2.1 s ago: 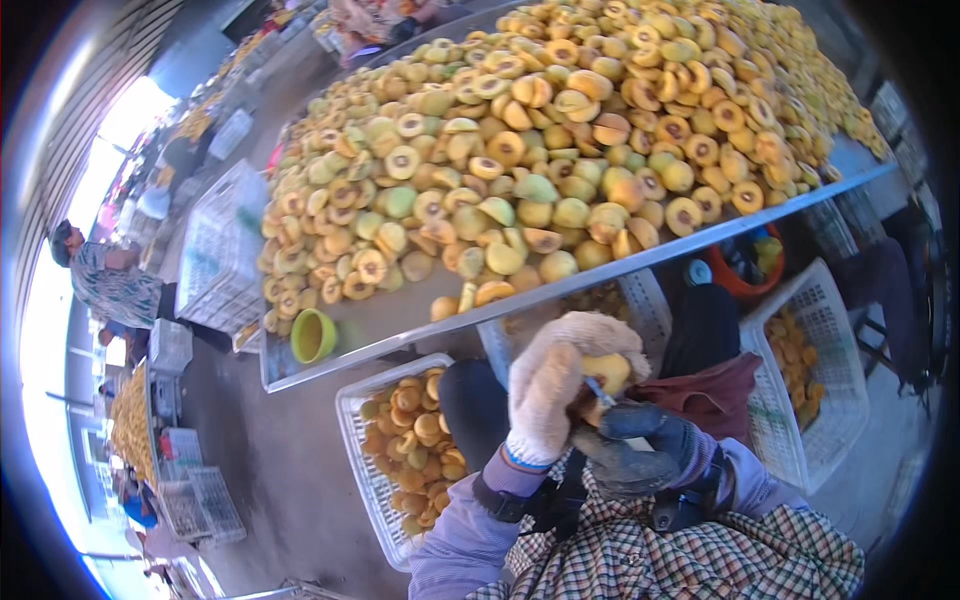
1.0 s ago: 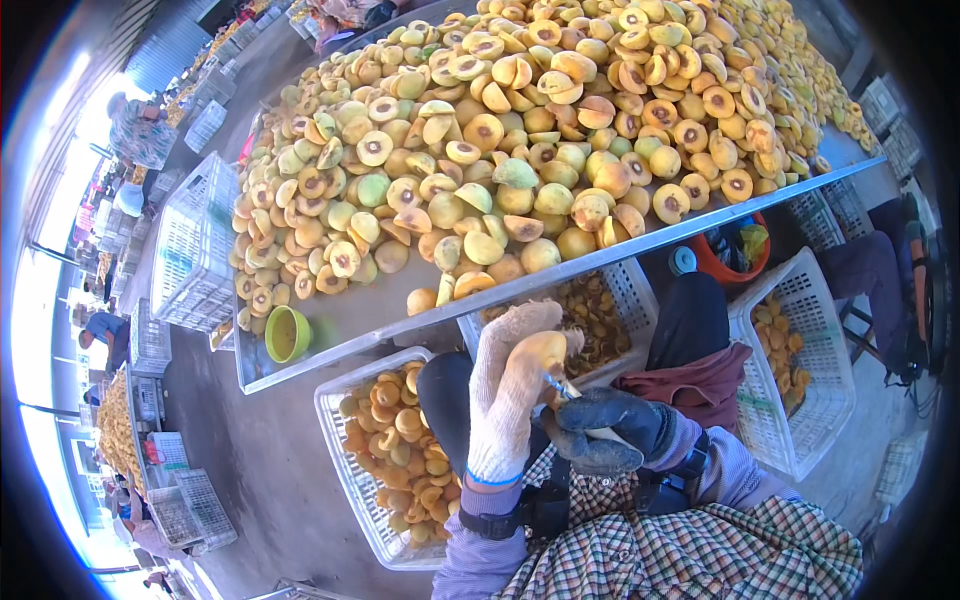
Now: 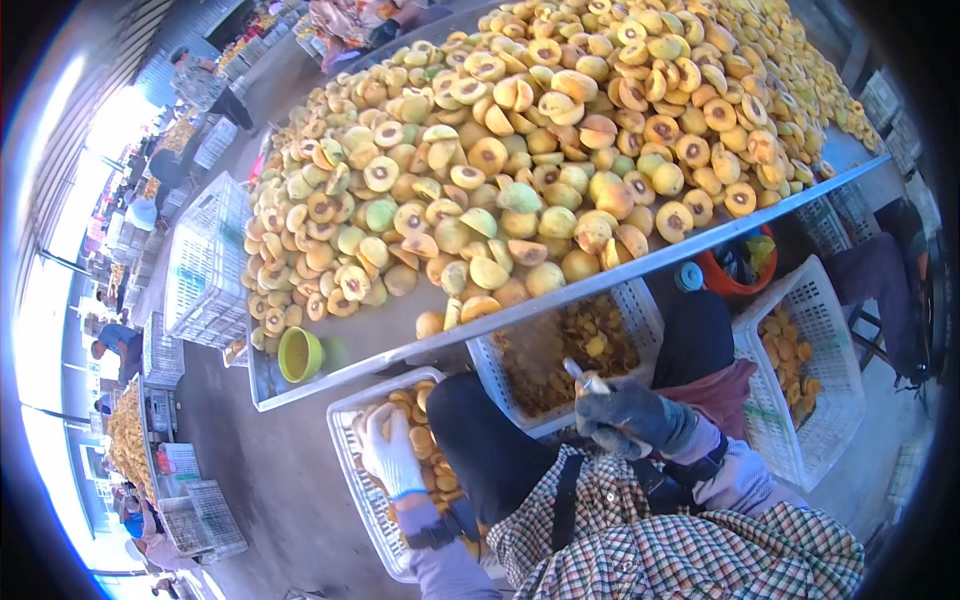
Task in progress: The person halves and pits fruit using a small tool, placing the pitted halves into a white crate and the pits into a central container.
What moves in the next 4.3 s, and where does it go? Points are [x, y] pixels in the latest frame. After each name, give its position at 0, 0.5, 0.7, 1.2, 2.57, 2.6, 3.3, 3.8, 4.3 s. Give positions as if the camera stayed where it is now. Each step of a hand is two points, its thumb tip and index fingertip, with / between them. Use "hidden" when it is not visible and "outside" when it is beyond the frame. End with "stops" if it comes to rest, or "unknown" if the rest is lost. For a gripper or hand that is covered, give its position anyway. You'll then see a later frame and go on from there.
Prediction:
metal pitting tool with pale handle: [585, 381] [566, 387] [568, 382] [551, 387] [576, 414] [578, 414] [586, 415] [611, 415] [619, 416]
pale yellow-green peach half: hidden hidden [446, 279] [516, 349] [556, 392] [559, 394] [570, 398] hidden hidden
left hand: [399, 415]/[391, 407] [467, 279]/[444, 258] [453, 279]/[442, 265] [462, 326]/[508, 302] [516, 401]/[529, 352] [518, 409]/[529, 355] [517, 403]/[536, 356] [614, 419]/[604, 367] [663, 410]/[643, 363]
right hand: [578, 403]/[585, 430] [554, 409]/[553, 414] [558, 407]/[557, 413] [547, 412]/[541, 396] [570, 446]/[556, 427] [570, 448]/[554, 430] [573, 448]/[555, 424] [597, 443]/[587, 472] [619, 440]/[623, 481]

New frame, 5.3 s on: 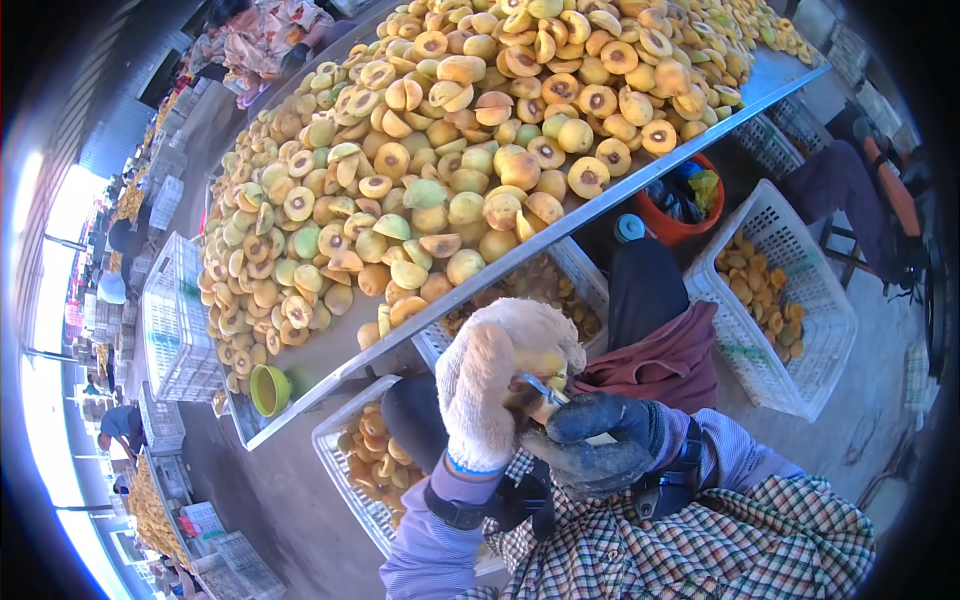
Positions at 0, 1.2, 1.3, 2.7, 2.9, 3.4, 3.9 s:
metal pitting tool with pale handle: [549, 394] [518, 343] [515, 341] [483, 379] [494, 380] [516, 399] [540, 410]
orange-yellow peach half: [406, 310] [413, 301] [411, 296] [429, 354] [451, 365] [477, 372] [529, 380]
left hand: [482, 338]/[543, 336] [400, 305]/[388, 299] [395, 300]/[387, 297] [379, 349]/[417, 316] [396, 365]/[432, 326] [440, 401]/[448, 333] [506, 406]/[525, 356]
right hand: [540, 417]/[548, 445] [517, 368]/[524, 378] [515, 368]/[521, 378] [483, 412]/[484, 395] [488, 410]/[488, 396] [505, 429]/[512, 453] [535, 428]/[539, 468]

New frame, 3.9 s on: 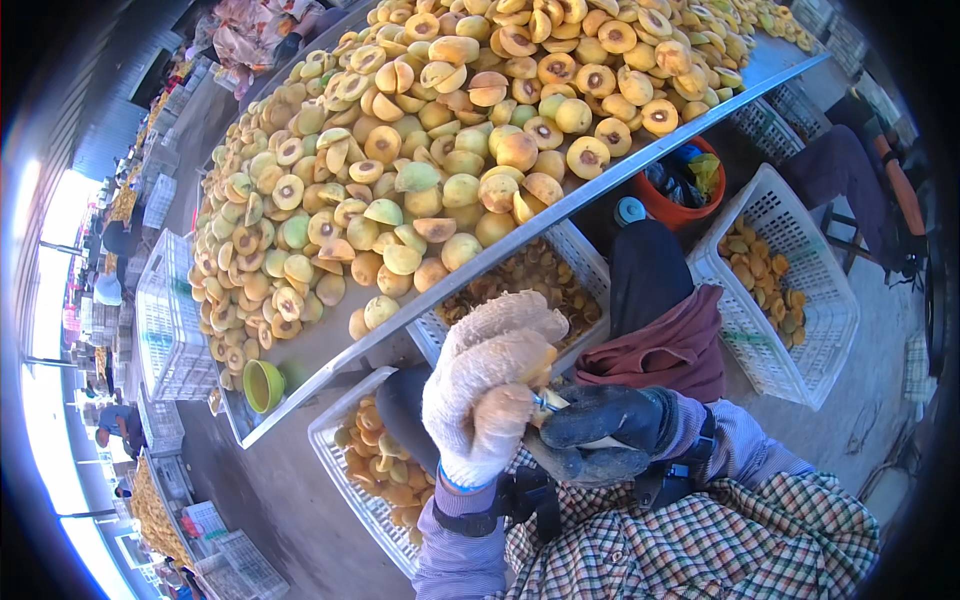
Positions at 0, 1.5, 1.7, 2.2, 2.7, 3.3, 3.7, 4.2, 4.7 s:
metal pitting tool with pale handle: [547, 400] [508, 373] [497, 371] [501, 378] [523, 381] [507, 388] [506, 397] [522, 357] [505, 390]
pale yellow peach half with dark pit: [381, 312] [360, 304] [396, 316] [462, 352] [474, 354] [451, 369] [461, 381] [466, 355] [453, 367]
left hand: [513, 398]/[531, 342] [364, 293]/[359, 286] [346, 306]/[398, 289] [392, 350]/[461, 317] [421, 344]/[473, 301] [394, 366]/[431, 319] [418, 399]/[439, 335] [461, 359]/[442, 301] [389, 363]/[431, 318]
right hand: [542, 421]/[547, 463] [500, 391]/[512, 417] [493, 396]/[492, 408] [501, 422]/[488, 402] [504, 403]/[491, 397] [501, 423]/[492, 412] [492, 429]/[493, 436] [502, 385]/[506, 403] [494, 420]/[494, 424]

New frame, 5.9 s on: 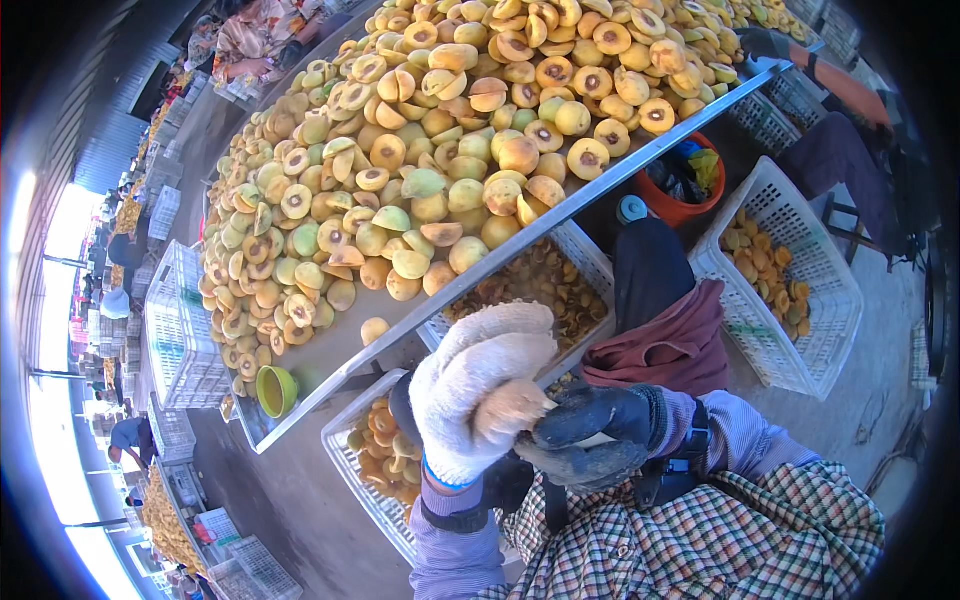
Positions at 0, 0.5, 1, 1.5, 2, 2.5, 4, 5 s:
metal pitting tool with pale handle: [520, 390] [526, 390] [517, 345] [505, 365] [492, 357] [503, 377] [516, 344] [503, 306]
small orange peach half: [374, 330] [374, 330] [374, 330] [375, 305] [423, 333] [467, 340] hidden hidden
left hand: [535, 409]/[532, 348] [422, 325]/[483, 325] [362, 397]/[355, 395] [375, 301]/[366, 291] [375, 321]/[428, 298] [422, 347]/[460, 302] [378, 372]/[362, 361] [484, 366]/[438, 329]
right hand: [527, 420]/[547, 461] [520, 408]/[539, 443] [520, 378]/[536, 401] [503, 397]/[510, 405] [488, 392]/[490, 376] [491, 412]/[500, 423] [520, 377]/[532, 405] [494, 324]/[499, 345]

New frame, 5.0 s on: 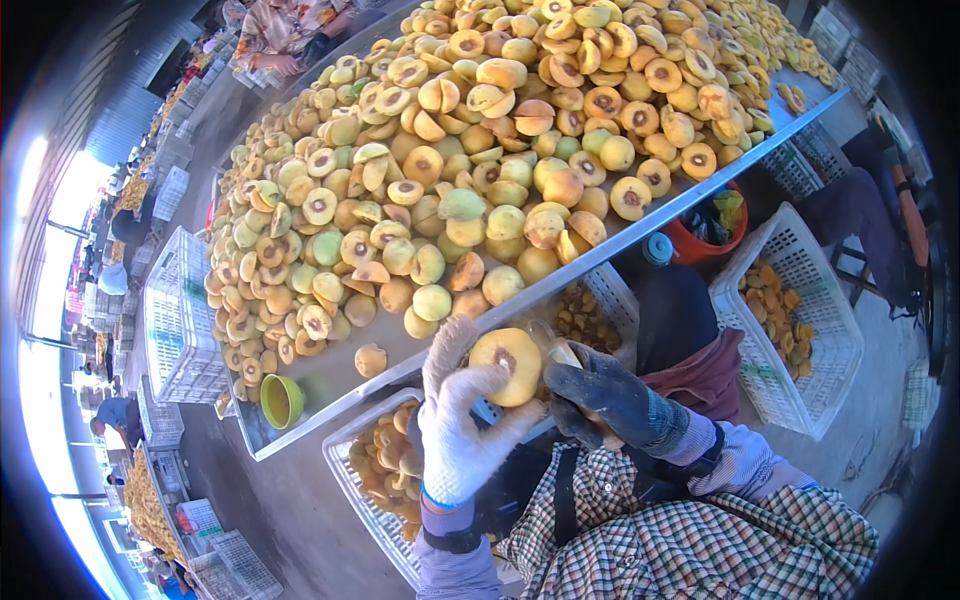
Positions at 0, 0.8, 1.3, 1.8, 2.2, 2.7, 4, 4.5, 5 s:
metal pitting tool with pale handle: [558, 351] [548, 419] [555, 438] [601, 403] [566, 433] [572, 445] [589, 426] [588, 424] [588, 412]
large golden peach half: [504, 366] [504, 407] [528, 430] [542, 405] [520, 418] [557, 426] [601, 410] [597, 402] [588, 388]
left hand: [526, 405]/[486, 367] [431, 398]/[492, 350] [465, 432]/[520, 369] [516, 409]/[517, 342] [479, 412]/[503, 363] [508, 453]/[517, 388] [587, 422]/[618, 386] [562, 403]/[601, 377] [525, 374]/[577, 339]
right hand: [552, 371]/[547, 388] [544, 458]/[544, 421] [551, 473]/[538, 462] [574, 440]/[558, 432] [562, 467]/[549, 447] [563, 478]/[545, 473] [578, 438]/[595, 470] [579, 438]/[601, 476] [576, 427]/[591, 464]

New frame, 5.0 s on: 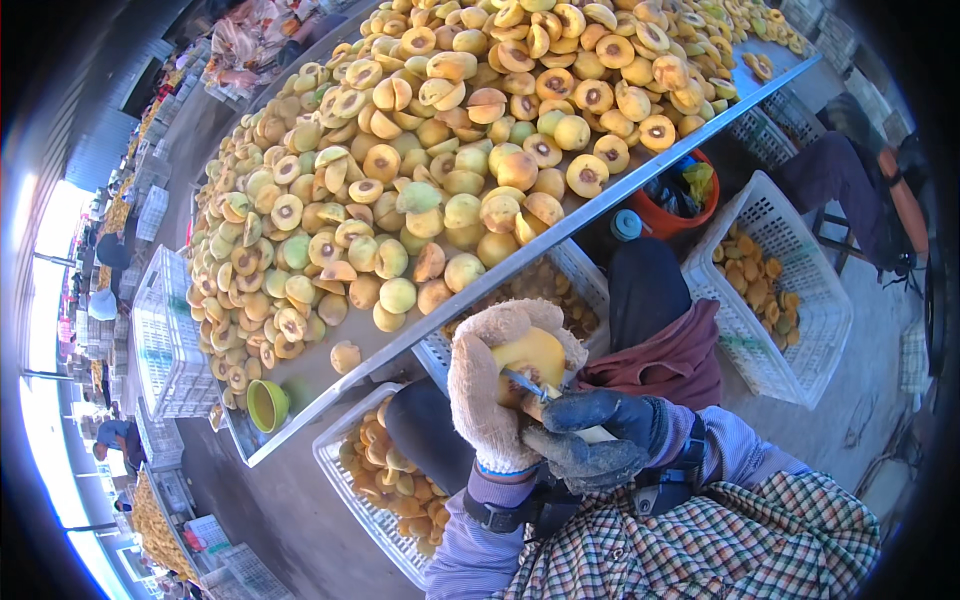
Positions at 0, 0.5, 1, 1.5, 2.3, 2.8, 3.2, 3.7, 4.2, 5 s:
metal pitting tool with pale handle: [542, 391] [562, 339] [525, 354] [511, 372] [510, 383] [531, 396] [563, 399] [544, 407] [538, 357] [521, 378]
large golden peach half: [528, 364] [362, 409] hidden hidden hidden hidden hidden hidden hidden hidden
yellow peach half with greenish skin: [398, 295] [398, 295] [393, 295] [350, 305] [466, 369] [504, 360] [482, 370] [459, 380] hidden hidden
small blemished peach half: [345, 357] [345, 357] [345, 357] [345, 357] [345, 357] [345, 357] [345, 357] [345, 357] [342, 350] [465, 354]
left hand: [459, 354]/[516, 317] [334, 399]/[340, 382] [408, 310]/[395, 278] [340, 306]/[342, 280] [401, 350]/[459, 323] [467, 332]/[490, 313] [544, 356]/[545, 332] [380, 345]/[449, 335] [358, 348]/[329, 348] [472, 343]/[451, 312]
right hand: [532, 407]/[548, 443] [566, 353]/[571, 396] [521, 384]/[526, 398] [509, 399]/[510, 397] [507, 414]/[510, 395] [512, 424]/[525, 442] [544, 427]/[562, 462] [563, 435]/[559, 454] [530, 381]/[541, 397] [517, 405]/[521, 377]

